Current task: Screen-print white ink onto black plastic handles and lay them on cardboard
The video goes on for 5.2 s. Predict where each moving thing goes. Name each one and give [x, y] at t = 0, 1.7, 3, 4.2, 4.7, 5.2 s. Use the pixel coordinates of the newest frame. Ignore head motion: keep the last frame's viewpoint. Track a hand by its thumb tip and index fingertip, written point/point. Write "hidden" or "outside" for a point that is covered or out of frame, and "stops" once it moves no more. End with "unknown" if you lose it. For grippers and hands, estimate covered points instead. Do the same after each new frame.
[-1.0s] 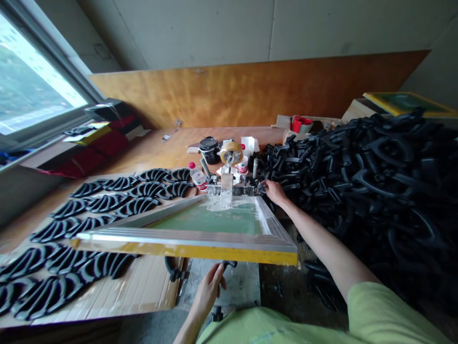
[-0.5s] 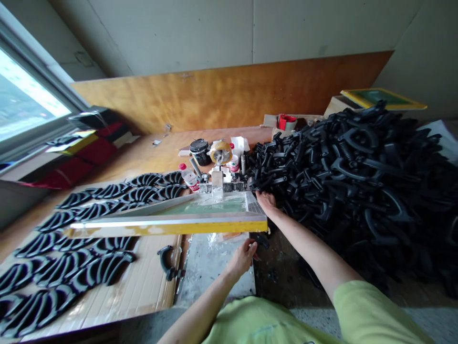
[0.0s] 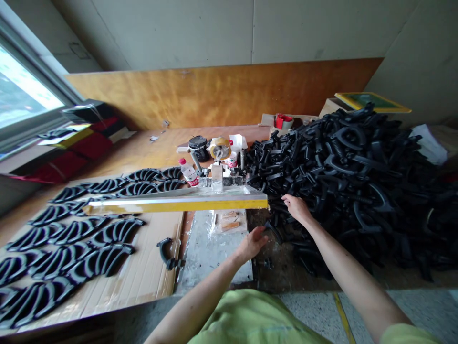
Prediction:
screen-printing frame with yellow edge: [197, 197] [200, 227] [214, 243] [197, 196] [197, 196] [204, 236]
small wooden squeegee: [217, 176] [217, 176] [212, 227] [202, 180] stops
black plastic handle: [272, 231] hidden hidden [143, 262] [147, 264] [147, 264]
black plastic handle: hidden hidden hidden [262, 228] [217, 218] hidden
left hand: [269, 238]/[266, 229] [150, 216]/[171, 216] [184, 241]/[188, 233] [154, 257]/[159, 270] [155, 218]/[161, 226] [154, 226]/[174, 221]
right hand: [287, 203]/[282, 201] [252, 201]/[246, 194] [223, 225]/[216, 226] [269, 214]/[274, 211] [230, 220]/[227, 217] unknown

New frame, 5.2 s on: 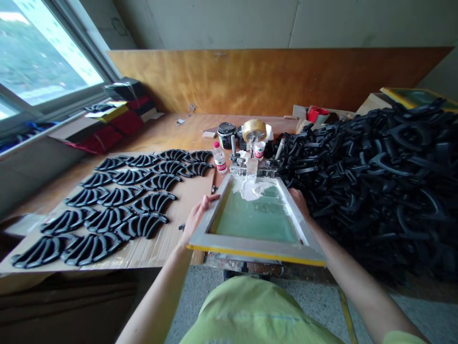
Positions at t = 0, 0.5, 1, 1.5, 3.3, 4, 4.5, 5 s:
screen-printing frame with yellow edge: [254, 214] [251, 223] [251, 225] [254, 209] [254, 213] [251, 224] [252, 225] [259, 181]
small wooden squeegee: [252, 167] [250, 188] [252, 207] [253, 168] [253, 168] [255, 205] [252, 200] [250, 163]
left hand: [209, 198]/[219, 198] [222, 223]/[220, 214] [222, 222]/[220, 214] [207, 196]/[215, 197] [208, 197]/[219, 198] [220, 222]/[218, 215] [220, 221]/[218, 213] [202, 174]/[214, 172]

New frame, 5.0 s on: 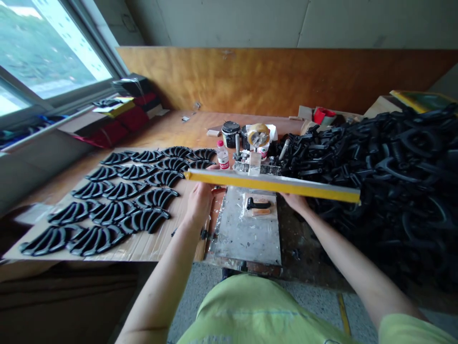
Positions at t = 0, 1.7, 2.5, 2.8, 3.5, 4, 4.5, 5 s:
screen-printing frame with yellow edge: [263, 182] [258, 208] [252, 224] [253, 225] [265, 183] [272, 170] stops
small wooden squeegee: [255, 161] [255, 161] [255, 204] [254, 204] [254, 160] [254, 160] hidden hidden
black plastic handle: hidden hidden hidden hidden [257, 204] [223, 221] [158, 257] [154, 255]
left hand: [207, 172]/[219, 171] [209, 191]/[220, 192] [223, 221]/[224, 218] [222, 220]/[224, 217] [205, 169]/[216, 167] [223, 218]/[233, 223] [167, 250]/[177, 259] [174, 251]/[176, 251]

